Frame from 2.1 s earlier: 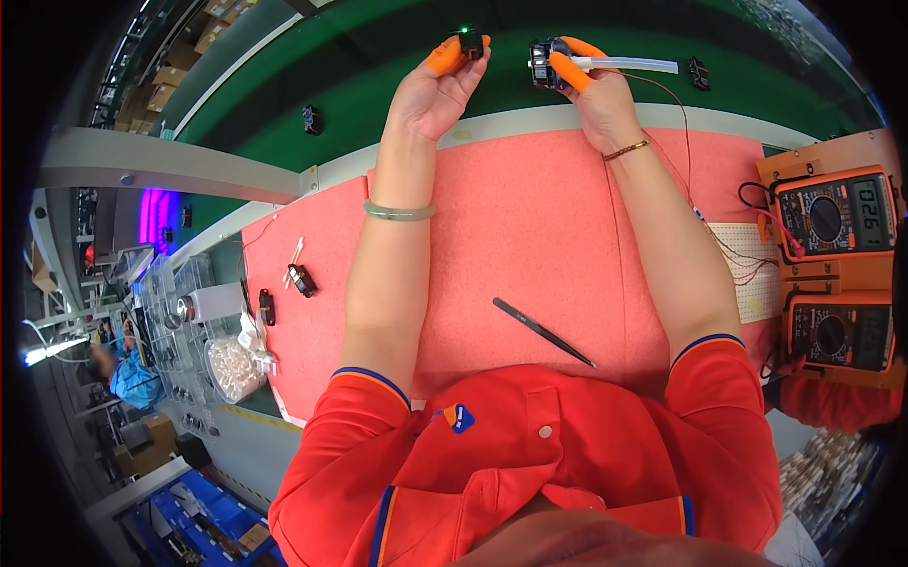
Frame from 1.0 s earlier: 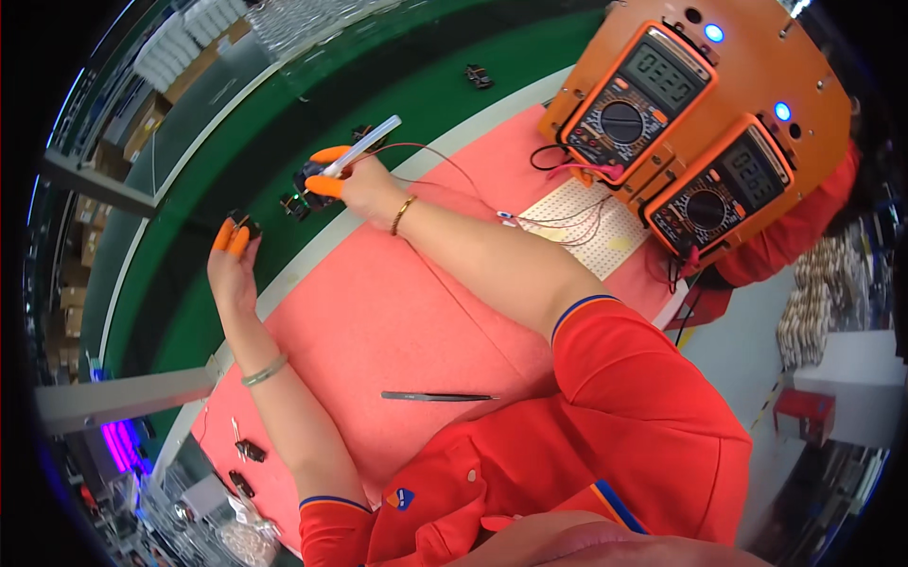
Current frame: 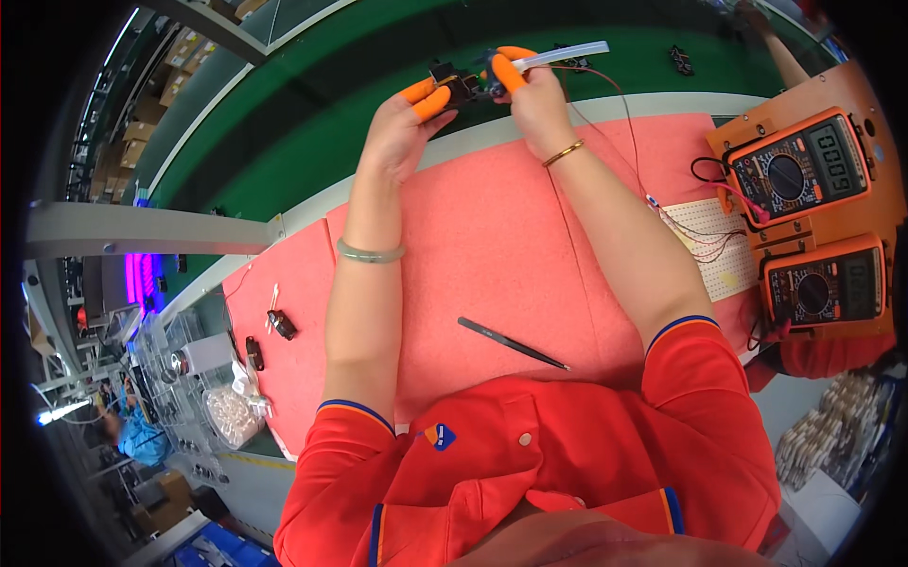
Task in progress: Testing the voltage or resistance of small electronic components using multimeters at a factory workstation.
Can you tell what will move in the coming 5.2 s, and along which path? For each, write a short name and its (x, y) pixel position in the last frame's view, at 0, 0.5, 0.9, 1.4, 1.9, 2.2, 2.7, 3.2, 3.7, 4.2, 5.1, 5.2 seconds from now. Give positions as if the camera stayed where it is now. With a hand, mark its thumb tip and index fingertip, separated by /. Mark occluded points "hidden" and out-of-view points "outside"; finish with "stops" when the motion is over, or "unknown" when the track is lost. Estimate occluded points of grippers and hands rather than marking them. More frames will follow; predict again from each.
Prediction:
black test probe fixture with white tube and wires: (499, 74) (475, 80) (477, 85) (473, 111) (472, 108) (474, 86) (476, 83) (480, 85) (477, 83) (486, 76) stops
small black electronic module: (454, 86) (456, 85) (420, 66) (400, 61) (405, 106) (417, 104) (428, 93) (431, 86) (416, 85) (422, 64) (551, 62) (551, 62)
small black electronic module: (220, 211) (220, 211) (220, 211) (220, 211) (220, 211) (220, 211) (220, 211) (220, 211) (220, 211) (220, 211) (289, 152) (298, 136)
left hand: (435, 90)/(443, 82) (448, 94)/(448, 81) (416, 82)/(411, 52) (374, 82)/(396, 46) (409, 113)/(394, 93) (438, 104)/(426, 80) (441, 92)/(434, 74) (447, 98)/(438, 71) (439, 91)/(428, 67) (394, 73)/(406, 52) (302, 147)/(288, 140) (313, 137)/(300, 126)
right hand: (491, 64)/(489, 57) (475, 78)/(475, 64) (486, 79)/(488, 61) (464, 114)/(471, 91) (463, 110)/(469, 88) (465, 93)/(473, 70) (462, 93)/(464, 76) (463, 83)/(460, 72) (462, 82)/(471, 71) (491, 70)/(489, 65) stops

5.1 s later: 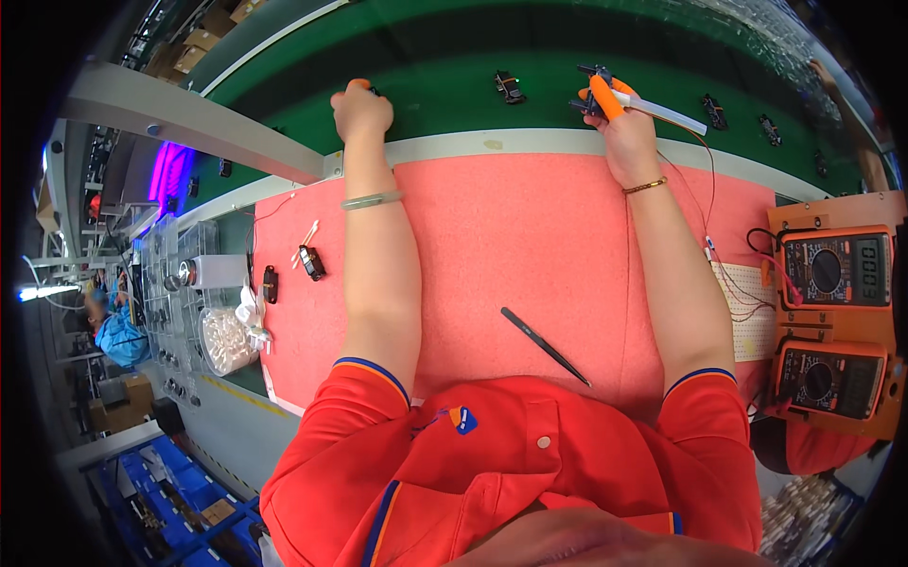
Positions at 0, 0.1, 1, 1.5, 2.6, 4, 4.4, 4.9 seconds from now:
black test probe fixture with white tube and wires: (594, 92) (596, 93) (592, 85) (578, 92) (580, 87) (557, 330) stops
small black electronic module: (373, 92) (390, 79) (585, 83) (598, 96) (586, 107) (424, 248) (410, 243) hidden
cotton swab: (311, 234) (311, 234) (311, 234) (311, 234) (311, 234) (311, 234) (264, 238) (207, 244)
left hand: (384, 92)/(370, 81) (398, 86)/(388, 72) (563, 84)/(555, 53) (544, 77)/(543, 71) (536, 106)/(530, 79) (485, 197)/(480, 164) (499, 216)/(502, 172) (498, 186)/(502, 160)
right hand: (598, 86)/(594, 78) (599, 85)/(594, 78) (587, 87)/(578, 84) (583, 82)/(570, 93) (561, 91)/(559, 95) (479, 258)/(498, 234) (306, 247)/(308, 239) (186, 248)/(187, 241)

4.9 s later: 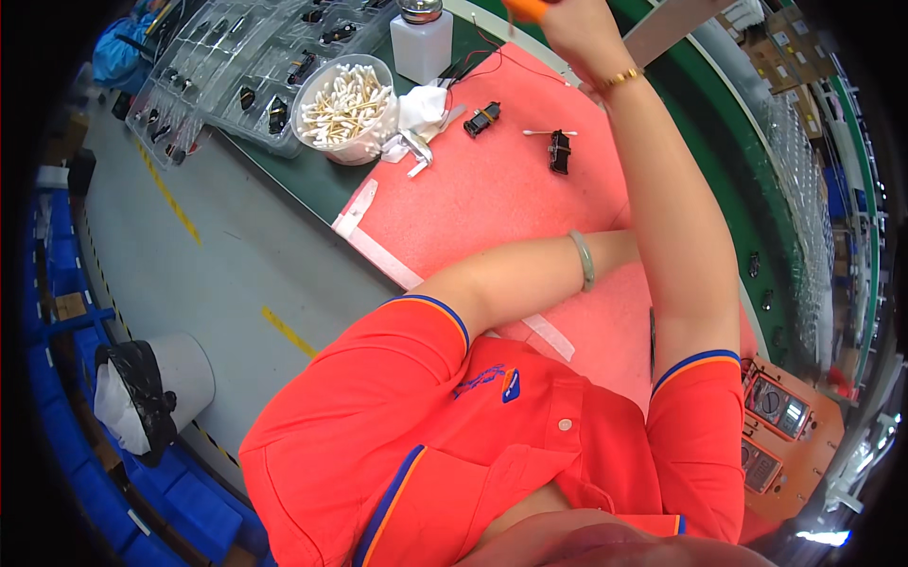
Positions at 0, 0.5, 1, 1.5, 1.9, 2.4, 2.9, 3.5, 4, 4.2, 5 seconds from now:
small black electronic module: hidden hidden hidden (691, 242) (684, 238) (678, 245) (677, 244) (667, 228) (670, 226) (667, 226) (671, 242)
cotton swab: (511, 24) hidden hidden hidden hidden (702, 278) (691, 270) (715, 279) (699, 261) (695, 262) (643, 338)
left hand: (673, 231)/(680, 218) (706, 228)/(708, 213) (699, 234)/(702, 216) (686, 253)/(696, 230) (684, 225)/(692, 224) (678, 241)/(690, 227) (679, 239)/(688, 227) (667, 214)/(676, 225) (667, 215)/(677, 228) (664, 212)/(675, 225) (671, 244)/(678, 226)
right hand: outside outside outside outside (756, 213)/(764, 214) (702, 283)/(711, 280) (688, 273)/(696, 268) (717, 283)/(726, 283) (698, 265)/(704, 262) (695, 268)/(700, 263) (681, 331)/(694, 328)

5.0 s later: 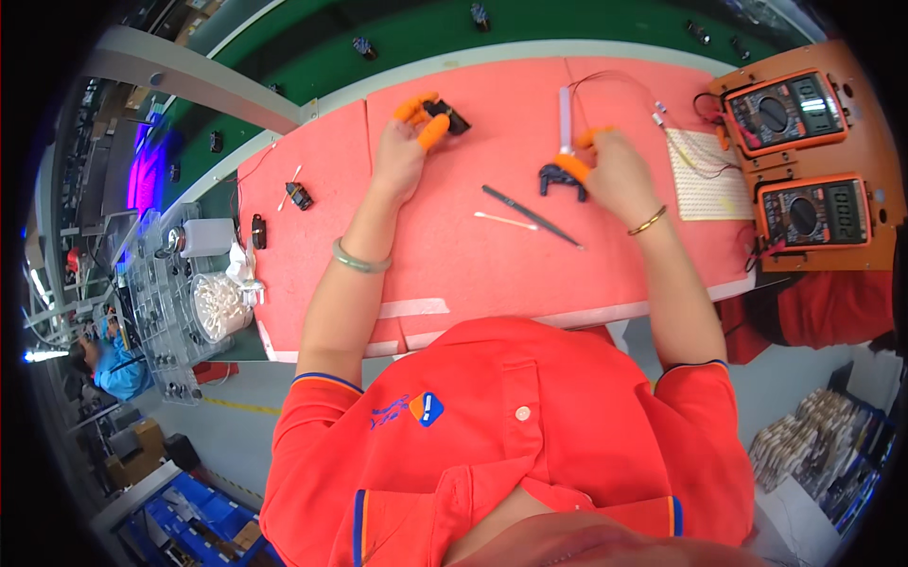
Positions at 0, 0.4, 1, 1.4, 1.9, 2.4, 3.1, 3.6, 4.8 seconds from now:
black test probe fixture with white tube and wires: (562, 176) (555, 56) (574, 14) (557, 12) (595, 27) (594, 142) stops
small black electronic module: (447, 116) (493, 89) (553, 22) (524, 23) (551, 27) (608, 69) (623, 98) (623, 103) (648, 106)
left hand: (442, 121)/(439, 98) (491, 99)/(484, 70) (555, 26)/(549, 8) (535, 31)/(531, 12) (547, 19)/(547, 8) (602, 55)/(609, 43) (627, 80)/(632, 63) (629, 84)/(635, 70) (642, 85)/(652, 84)
right hand: (583, 155)/(594, 137) (567, 57)/(575, 45) (577, 15)/(574, 14) (560, 18)/(558, 12) (592, 28)/(592, 35) (720, 208)/(722, 200) (723, 211)/(724, 199) (723, 211)/(723, 197) (664, 118)/(679, 120)

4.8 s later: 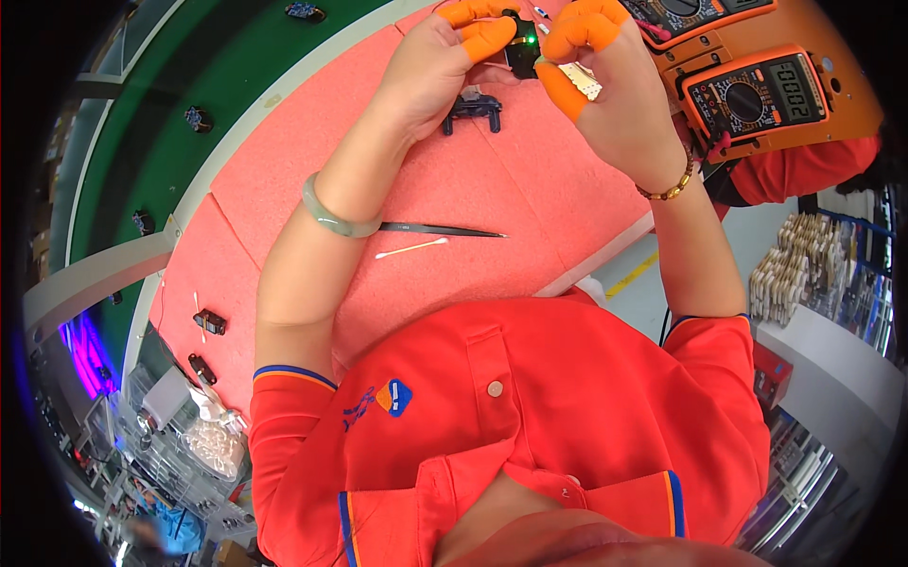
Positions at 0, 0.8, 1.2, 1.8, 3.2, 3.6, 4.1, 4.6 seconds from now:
small black electronic module: (521, 45) (527, 40) (522, 38) (306, 121) hidden hidden hidden hidden
small black and blue electronic module: (304, 11) (304, 11) (304, 11) hidden (379, 298) (388, 304) stops
small black and blue electronic module: (197, 119) (197, 119) (197, 119) (197, 119) (362, 281) (381, 283) stops
left hand: (503, 23)/(516, 14) (516, 34)/outside (507, 24)/outside (279, 123)/(285, 83) (145, 481)/(140, 489) (150, 276)/(127, 260) (135, 468)/(130, 473) (180, 452)/(177, 445)
right hand: (551, 62)/(575, 62) (554, 61)/(565, 33) (550, 59)/(549, 19) outside (418, 269)/(371, 270) (446, 236)/(421, 204) (450, 229)/(429, 214) (499, 149)/(489, 129)

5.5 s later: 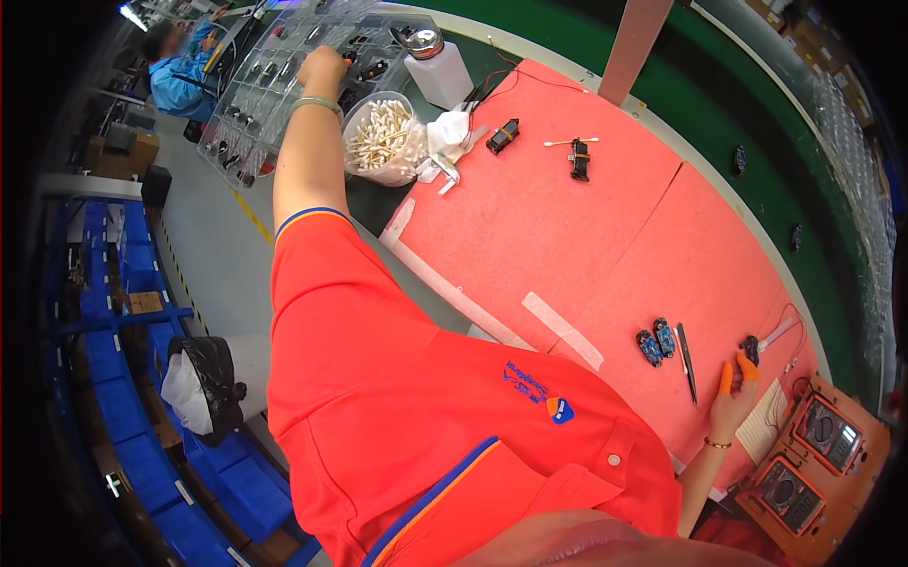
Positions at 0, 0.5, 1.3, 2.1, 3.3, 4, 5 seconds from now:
black test probe fixture with white tube and wires: (749, 349) (749, 349) (740, 359) (804, 243) (811, 247) (807, 240) (809, 240)
small black electronic module: (348, 58) (316, 57) hidden hidden hidden hidden hidden
small black electronic module: (739, 160) (739, 160) (739, 160) (818, 248) (798, 224) (799, 226) (806, 242)
left hand: (339, 65)/(329, 60) (314, 65)/(305, 61) (805, 251)/(803, 234) (790, 234)/(793, 215) (788, 212)/(788, 201) (789, 215)/(792, 211) (789, 228)/(791, 221)
right hand: (730, 367)/(738, 356) (727, 367)/(735, 357) (738, 351)/(743, 345) (802, 247)/(802, 238) (811, 245)/(811, 239) (804, 238)/(807, 236) (803, 242)/(807, 235)

